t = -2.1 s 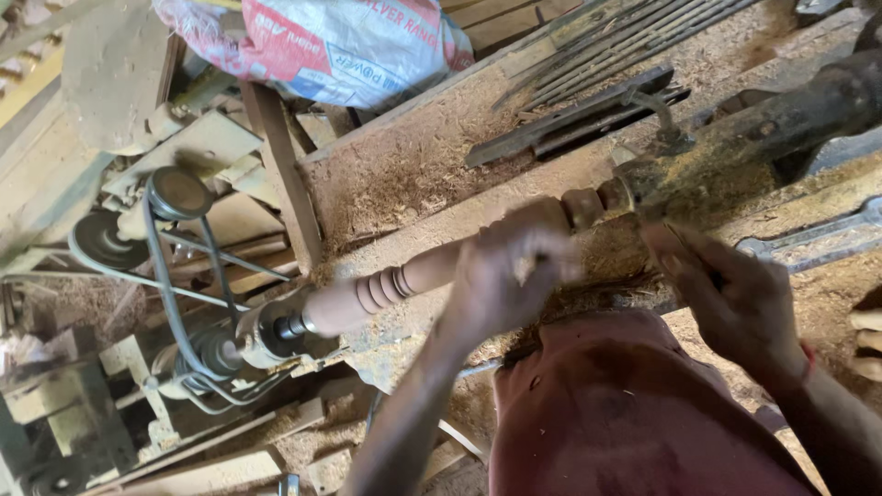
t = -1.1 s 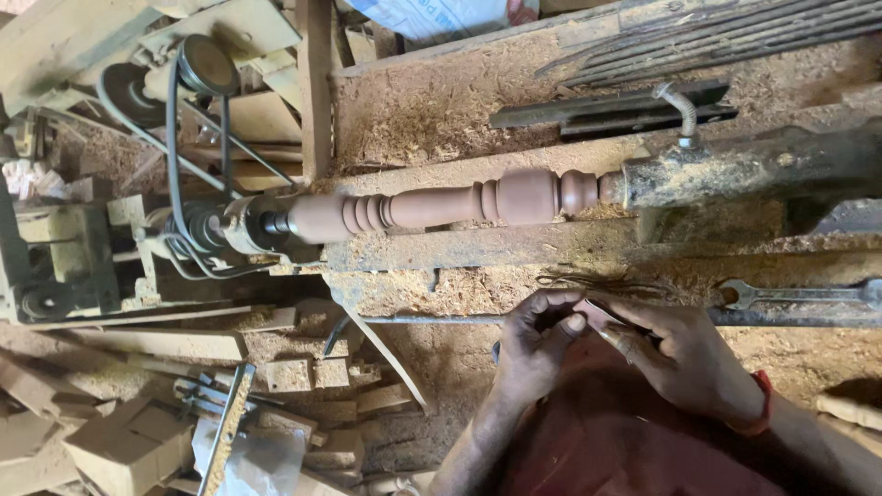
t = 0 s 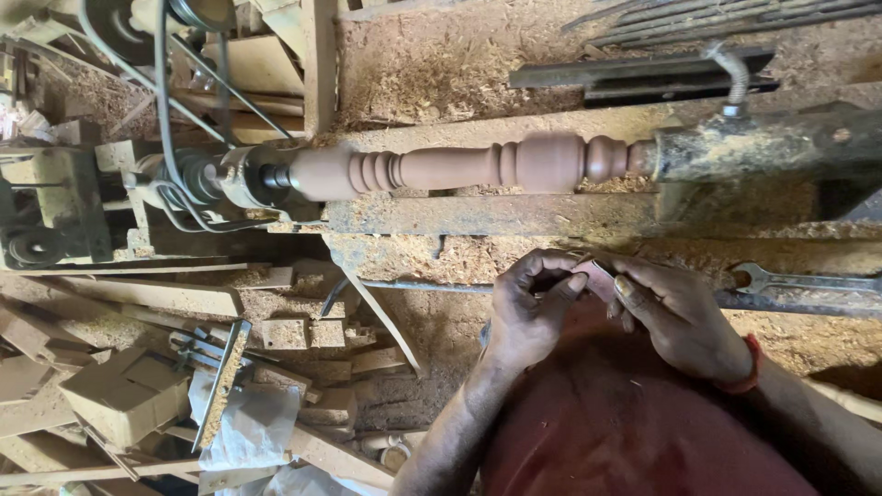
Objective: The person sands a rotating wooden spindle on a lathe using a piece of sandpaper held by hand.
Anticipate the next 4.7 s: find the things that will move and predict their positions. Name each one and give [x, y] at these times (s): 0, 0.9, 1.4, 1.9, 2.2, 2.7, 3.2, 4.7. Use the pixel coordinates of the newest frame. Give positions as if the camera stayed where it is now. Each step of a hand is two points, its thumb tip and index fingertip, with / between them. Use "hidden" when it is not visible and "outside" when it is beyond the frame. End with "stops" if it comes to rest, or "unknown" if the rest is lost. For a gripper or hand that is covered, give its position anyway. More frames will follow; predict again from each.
folded reddish sandpaper: [595, 278] [524, 262] [515, 268] [537, 287] [551, 293] [561, 294] [593, 266] [610, 167]
left hand: [580, 280]/[576, 268] [507, 268]/[504, 260] [503, 273]/[502, 247] [531, 287]/[509, 292] [534, 293]/[534, 287] [538, 294]/[537, 296] [562, 264]/[558, 273] [605, 132]/[618, 138]
right hand: [624, 284]/[601, 254] [532, 293]/[529, 250] [521, 299]/[517, 236] [544, 303]/[545, 278] [551, 314]/[543, 291] [557, 317]/[557, 277] [586, 293]/[587, 285] [596, 182]/[608, 158]

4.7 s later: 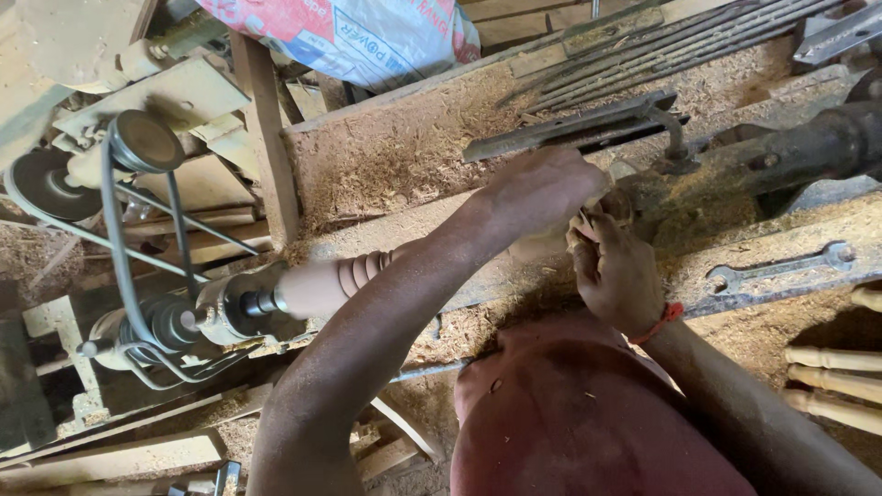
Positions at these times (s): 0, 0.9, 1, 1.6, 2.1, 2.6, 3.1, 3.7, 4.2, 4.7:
left hand: [570, 196]/[582, 198] [568, 196]/[574, 204] [568, 197]/[573, 205] [565, 198]/[577, 200] [556, 199]/[570, 201] [558, 203]/[572, 197] stops
right hand: [576, 241]/[581, 217] [572, 237]/[567, 222] [573, 238]/[565, 218] [571, 233]/[568, 231] [573, 229]/[572, 226] [568, 231]/[571, 233] [570, 231]/[568, 228] stops

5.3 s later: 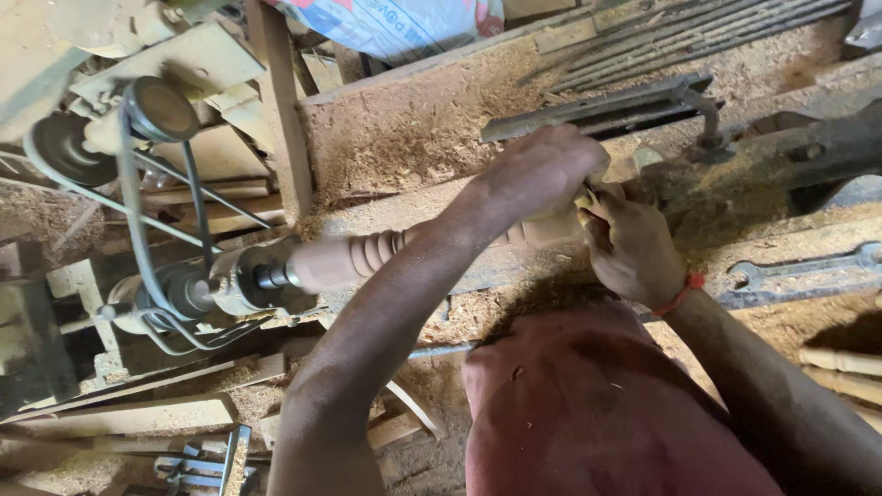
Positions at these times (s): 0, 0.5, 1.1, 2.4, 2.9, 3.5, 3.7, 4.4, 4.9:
folded reddish sandpaper: [588, 197] [523, 261] [508, 223] [517, 222] [517, 217] [517, 223] [516, 224] [496, 250] [505, 340]
left hand: [566, 183]/[579, 181] [522, 255]/[528, 247] [490, 253]/[506, 236] [500, 250]/[507, 227] [496, 246]/[504, 232] [492, 249]/[506, 226] [493, 243]/[504, 227] [475, 261]/[485, 252] [485, 344]/[483, 325]
right hand: [590, 217]/[589, 212] [541, 273]/[529, 230] [511, 270]/[520, 225] [521, 269]/[526, 213] [519, 270]/[529, 216] [516, 271]/[526, 219] [509, 272]/[523, 220] [498, 297]/[502, 235] [513, 363]/[495, 327]

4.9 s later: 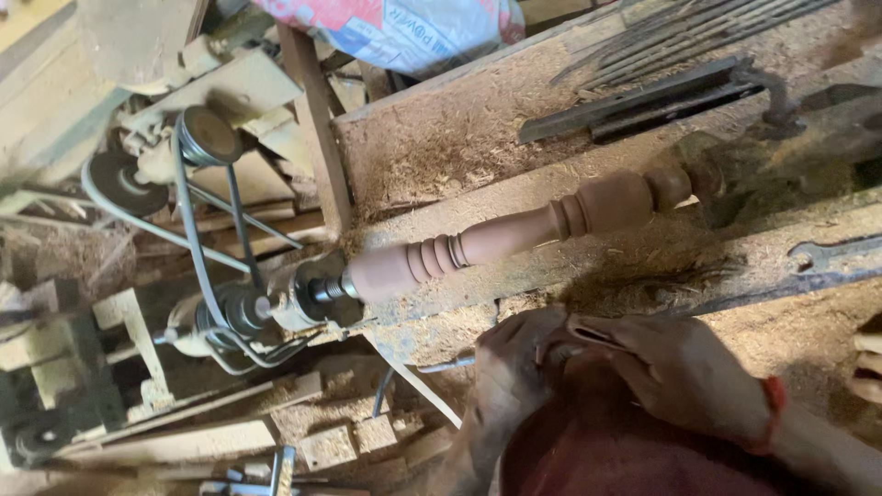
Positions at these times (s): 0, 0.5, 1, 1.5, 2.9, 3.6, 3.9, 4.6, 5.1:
folded reddish sandpaper: [590, 332] [778, 268] [799, 266] [814, 268] [761, 324] [747, 322] [736, 319] [721, 335] [695, 343]
left hand: [565, 339]/[562, 318] [612, 313]/[583, 263] [620, 289]/[582, 228] [614, 300]/[576, 240] [762, 338]/[748, 302] [744, 343]/[739, 328] [740, 342]/[735, 322] [724, 357]/[703, 330] [709, 373]/[680, 338]
right hand: [604, 354]/[579, 319] [785, 287]/[772, 263] [805, 283]/[784, 261] [816, 285]/[798, 257] [756, 345]/[733, 324] [759, 343]/[740, 305] [748, 335]/[740, 312] [728, 326]/[734, 321] [704, 331]/[708, 322]

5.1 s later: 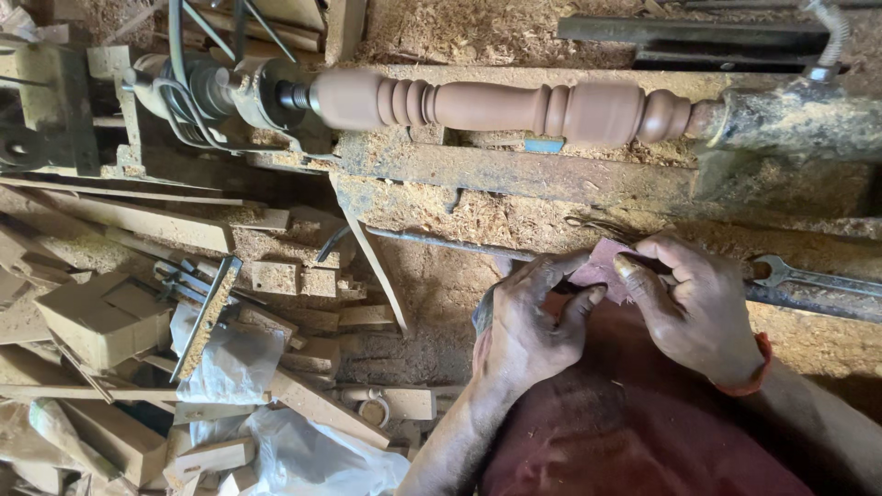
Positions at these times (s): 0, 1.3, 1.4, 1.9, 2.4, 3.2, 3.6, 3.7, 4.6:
folded reddish sandpaper: [604, 267] [573, 217] [570, 201] [551, 160] [553, 140] [559, 140] [565, 135] stops
left hand: [599, 293]/[588, 249] [567, 234]/[573, 193] [557, 212]/[563, 185] [538, 155]/[544, 139] [536, 140]/[560, 106] [537, 137]/[567, 113] [536, 137]/[566, 112] [536, 136]/[568, 107] [543, 130]/[558, 116]
right hand: [621, 265]/[630, 260] [603, 244]/[596, 196] [584, 234]/[584, 178] [547, 206]/[570, 153] [551, 187]/[578, 140] [559, 178]/[594, 134] [560, 186]/[597, 115] [553, 192]/[594, 117] [526, 164]/[570, 125]

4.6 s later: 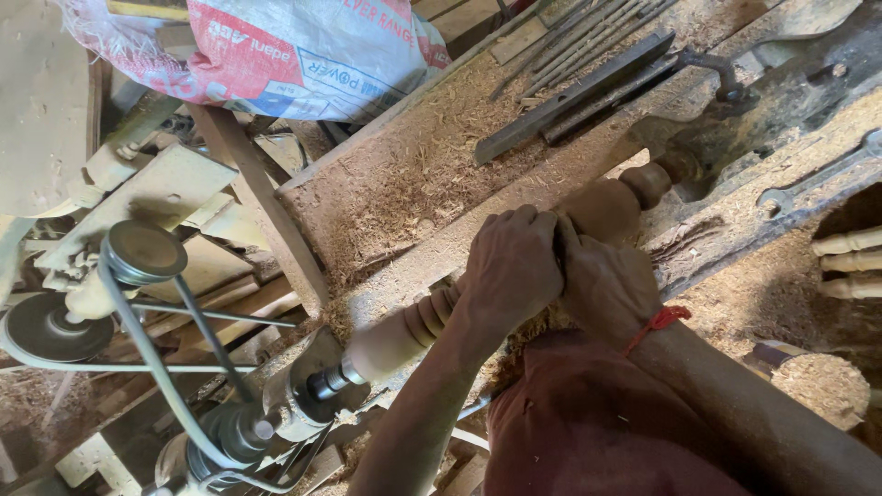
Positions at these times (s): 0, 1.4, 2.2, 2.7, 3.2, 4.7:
folded reddish sandpaper: [558, 237] [556, 237] [562, 241] [572, 220] [769, 224] [795, 218]
left hand: [549, 250]/[548, 230] [553, 264]/[543, 236] [557, 257]/[546, 234] [538, 213]/[539, 184] [547, 286]/[538, 244] [594, 278]/[569, 222]
right hand: [547, 276]/[556, 226] [573, 268]/[577, 255] [576, 261]/[573, 234] [590, 233]/[578, 217] [783, 253]/[790, 268] [818, 230]/[782, 222]

